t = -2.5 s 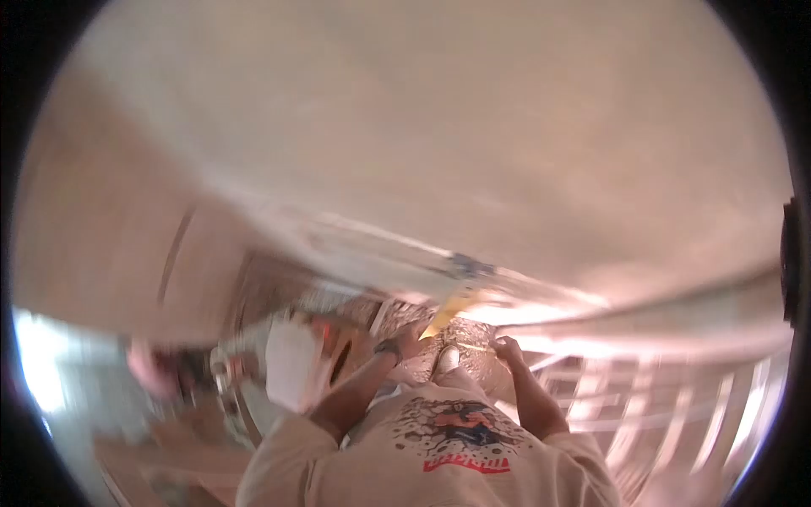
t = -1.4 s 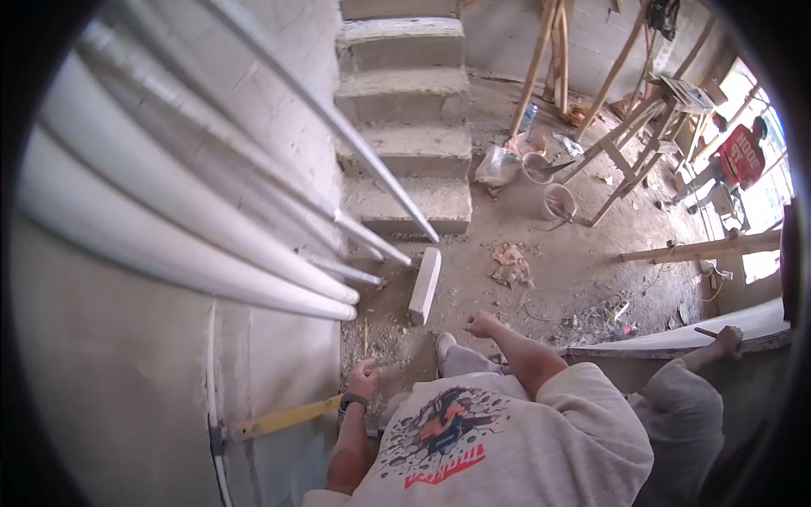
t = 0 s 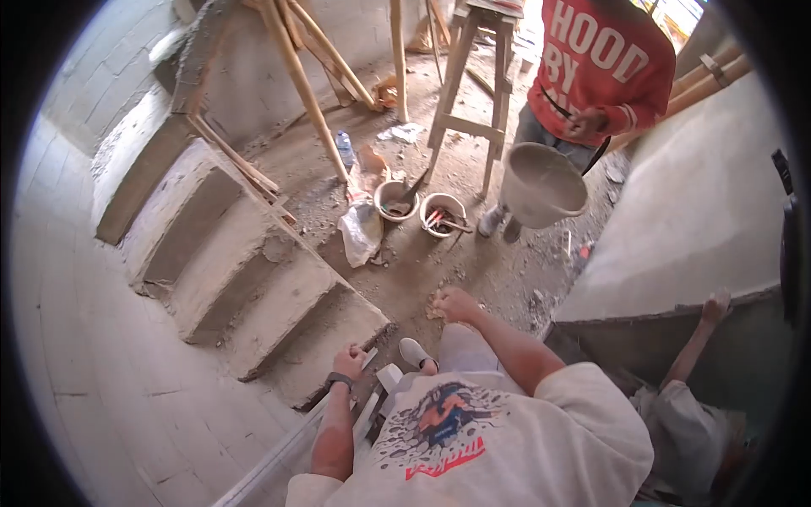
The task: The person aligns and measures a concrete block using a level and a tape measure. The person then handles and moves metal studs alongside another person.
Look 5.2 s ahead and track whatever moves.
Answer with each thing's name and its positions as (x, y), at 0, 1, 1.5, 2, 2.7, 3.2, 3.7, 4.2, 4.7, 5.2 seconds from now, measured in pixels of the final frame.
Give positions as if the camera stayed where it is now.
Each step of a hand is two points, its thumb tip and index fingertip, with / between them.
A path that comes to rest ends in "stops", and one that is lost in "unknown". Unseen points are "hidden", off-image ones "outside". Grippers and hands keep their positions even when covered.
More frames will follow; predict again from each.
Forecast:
left hand: (362, 353)/(355, 344) (496, 328)/(495, 325) (525, 287)/(524, 282) (517, 196)/(515, 196) (548, 155)/(543, 161) (557, 136)/(562, 144) (555, 129)/(554, 141) (525, 153)/(523, 158) (517, 196)/(513, 201) (524, 186)/(521, 190)
right hand: (437, 306)/(444, 308) (540, 326)/(543, 329) (568, 303)/(564, 306) (572, 205)/(566, 209) (569, 137)/(567, 142) (559, 122)/(561, 127) (560, 118)/(562, 123) (557, 115)/(558, 121) (596, 164)/(589, 169) (596, 161)/(591, 167)

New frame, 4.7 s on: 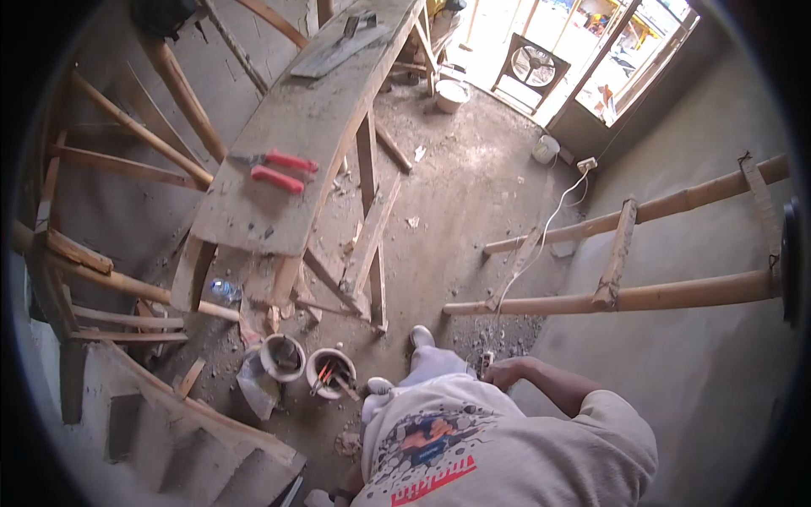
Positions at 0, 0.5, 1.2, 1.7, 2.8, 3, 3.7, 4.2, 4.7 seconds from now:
left hand: (367, 454)/(365, 454) (366, 462)/(366, 459) (393, 438)/(395, 439) (387, 464)/(395, 465) outside outside outside outside outside
right hand: (490, 398)/(483, 396) (488, 402)/(482, 404) (438, 331)/(440, 327) (352, 384)/(350, 373) outside outside outside unknown

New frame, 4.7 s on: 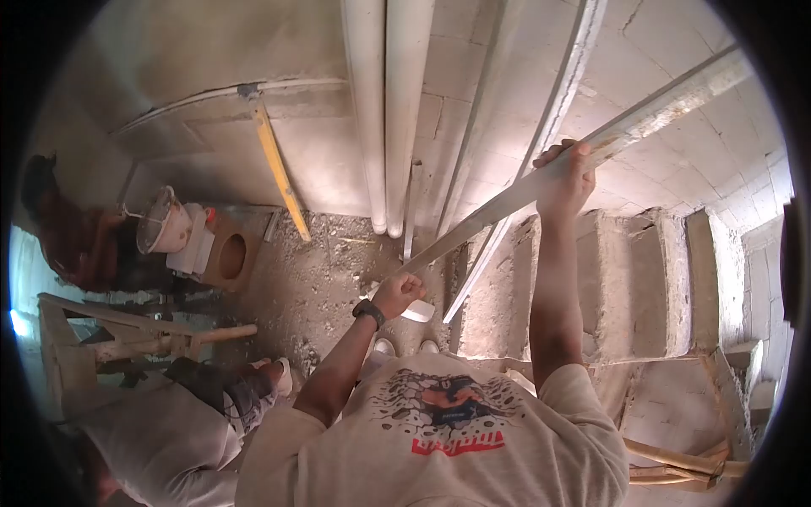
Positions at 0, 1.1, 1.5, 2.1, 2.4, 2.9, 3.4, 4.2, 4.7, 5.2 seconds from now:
long rectangular metal stud: (558, 171) (551, 281) (530, 294) (574, 303) (621, 297) (633, 211) (547, 144) (534, 178) (524, 182) (468, 208)
left hand: (423, 292)/(418, 285) (410, 278)/(417, 282) (399, 278)/(409, 281) (423, 294)/(431, 299) (458, 305)/(463, 309) (521, 321)/(503, 301) (511, 298)/(500, 279) (505, 297)/(481, 291) (501, 289)/(474, 279) (473, 299)/(453, 288)
right hand: (584, 144)/(562, 144) (635, 301)/(586, 260) (631, 308)/(592, 280) (653, 301)/(623, 289) (680, 294)/(652, 277) (622, 266)/(593, 260) (534, 275)/(525, 263) (511, 264)/(512, 253) (510, 252)/(509, 243) (465, 271)/(465, 253)

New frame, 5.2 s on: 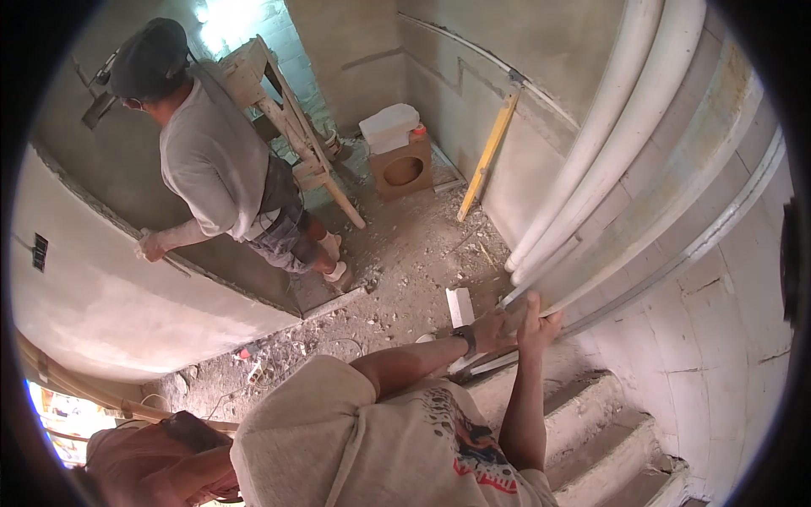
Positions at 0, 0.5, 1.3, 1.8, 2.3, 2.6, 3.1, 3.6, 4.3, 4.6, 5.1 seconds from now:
long rectangular metal stud: (577, 269) (556, 238) (573, 235) (569, 250) (570, 257) (565, 269) (590, 291) (591, 302) (603, 298) (592, 303) (591, 293)
left hand: (513, 341)/(510, 321) (500, 322)/(497, 309) (508, 310)/(512, 294) (509, 312)/(506, 296) (509, 320)/(503, 303) (507, 328)/(503, 309) (517, 348)/(514, 324) (519, 354)/(518, 331) (524, 353)/(518, 332) (518, 354)/(517, 325) (514, 355)/(518, 328)
right hand: (532, 294)/(545, 288) (510, 264)/(528, 259) (517, 245)/(536, 245) (519, 248)/(535, 248) (519, 261)/(537, 259) (518, 273)/(539, 268) (541, 301)/(556, 297) (546, 312)/(564, 308) (548, 308)/(561, 308) (543, 311)/(560, 309) (539, 314)/(561, 308)

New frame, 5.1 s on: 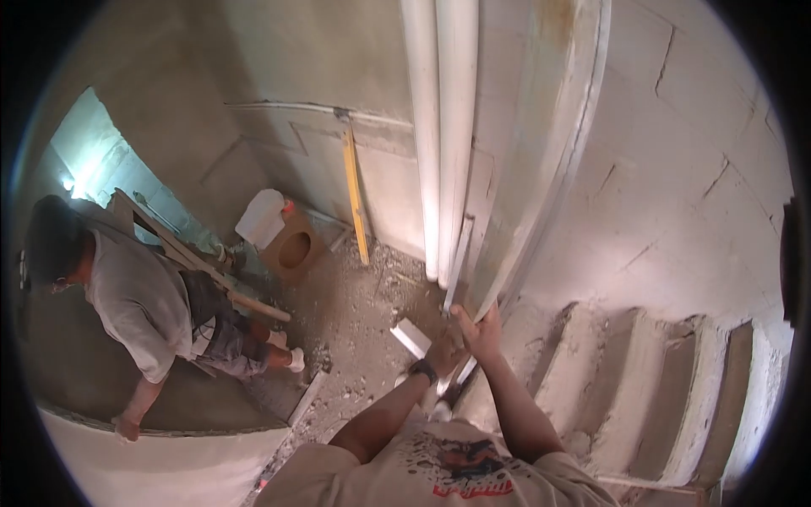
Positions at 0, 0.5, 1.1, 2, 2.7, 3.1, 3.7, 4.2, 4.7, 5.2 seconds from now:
long rectangular metal stud: (497, 260) (499, 262) (418, 247) (463, 260) (506, 261) stops

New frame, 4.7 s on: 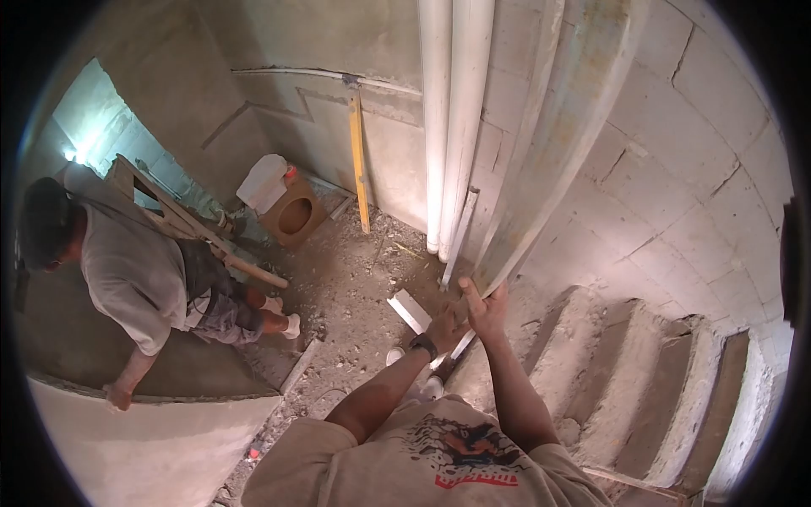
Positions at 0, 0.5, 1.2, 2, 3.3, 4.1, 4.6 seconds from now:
long rectangular metal stud: (512, 238) (509, 240) (509, 252) (467, 245) (420, 217) (428, 212) (419, 201)
left hand: (470, 326)/(459, 307) (467, 326)/(456, 308) (467, 326)/(455, 307) (418, 314)/(414, 296) (387, 293)/(388, 282) (393, 291)/(392, 282) (396, 292)/(393, 287)
right hand: (462, 281)/(479, 266) (458, 283)/(475, 268) (455, 283)/(467, 274) (392, 250)/(396, 254) (347, 233)/(360, 235) (356, 226)/(371, 225) (362, 232)/(385, 220)

